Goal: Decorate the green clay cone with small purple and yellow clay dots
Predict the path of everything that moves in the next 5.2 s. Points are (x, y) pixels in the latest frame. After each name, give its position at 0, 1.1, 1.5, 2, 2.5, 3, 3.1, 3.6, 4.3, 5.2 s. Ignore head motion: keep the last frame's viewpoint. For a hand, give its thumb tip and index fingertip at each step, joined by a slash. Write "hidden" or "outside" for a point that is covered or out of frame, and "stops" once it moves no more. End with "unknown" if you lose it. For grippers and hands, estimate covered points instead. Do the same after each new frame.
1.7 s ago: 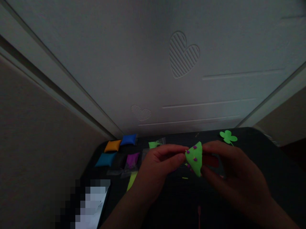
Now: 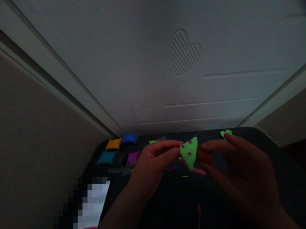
green clay cone with dots and brown stem: (190, 153) (197, 161) (195, 161) (193, 160) (189, 154) (184, 143) (181, 145) (182, 149) (184, 151) (184, 151)
left hand: (179, 150)/(180, 144) (185, 159)/(186, 151) (183, 157)/(184, 148) (182, 154)/(182, 148) (179, 151)/(179, 146) (172, 139)/(176, 136) (170, 137)/(172, 133) (166, 135)/(167, 131) (162, 134)/(164, 130) (81, 220)/(85, 201)
right hand: (206, 163)/(220, 132) (200, 167)/(198, 158) (202, 166)/(198, 160) (200, 165)/(199, 158) (201, 163)/(198, 152) (189, 149)/(184, 144) (186, 147)/(181, 145) (184, 151)/(185, 152) (191, 153)/(191, 154) outside

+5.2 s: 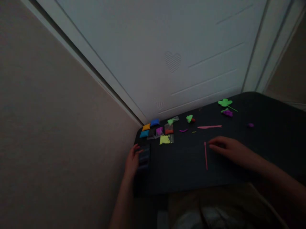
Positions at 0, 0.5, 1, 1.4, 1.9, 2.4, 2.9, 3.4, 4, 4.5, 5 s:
thin purple clay strip: (184, 131) (184, 131) hidden hidden hidden hidden (196, 158) (194, 162) hidden hidden hidden
left hand: (142, 149)/(141, 145) (150, 145)/(147, 141) (190, 130)/(188, 126) (196, 152)/(195, 147) (198, 158)/(199, 156) (201, 160)/(200, 157) (199, 159)/(200, 158) (198, 158)/(198, 156) (192, 152)/(192, 148) (191, 149)/(189, 144) (190, 133)/(187, 128)
right hand: (212, 146)/(209, 144) (226, 154)/(223, 151) (226, 153)/(222, 150) (220, 155)/(215, 148) (203, 160)/(199, 153) (202, 161)/(200, 154) (201, 162)/(199, 157) (202, 161)/(200, 160) (204, 156)/(204, 149) (206, 155)/(203, 149) (206, 153)/(202, 146)

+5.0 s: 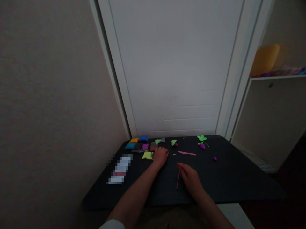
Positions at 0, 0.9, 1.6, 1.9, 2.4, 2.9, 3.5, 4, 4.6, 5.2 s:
tiny purple clay piece: hidden hidden hidden (167, 171) (168, 190) (165, 194) (164, 187) (165, 184) hidden hidden
left hand: (171, 152)/(170, 149) (164, 167)/(166, 164) (166, 169)/(167, 167) (165, 169)/(167, 167) (161, 187)/(169, 188) (162, 193)/(170, 195) (160, 190)/(167, 189) (158, 188)/(165, 189) (143, 169)/(158, 159) (137, 170)/(151, 159)
right hand: (179, 169)/(177, 163) (171, 169)/(172, 165) (171, 172)/(170, 167) (170, 173)/(171, 167) (170, 195)/(171, 190) (168, 199)/(170, 197) (171, 195)/(163, 190) (173, 193)/(166, 184) (159, 195)/(152, 189) (157, 214)/(149, 199)

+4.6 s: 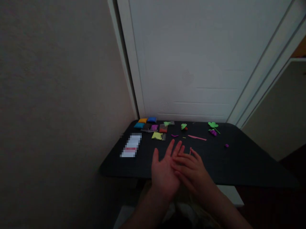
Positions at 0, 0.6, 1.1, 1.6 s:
left hand: (160, 146)/(174, 139) (152, 146)/(166, 138) stops
right hand: (178, 172)/(171, 166) (176, 188)/(168, 174) (176, 190)/(168, 172) (179, 190)/(172, 173)

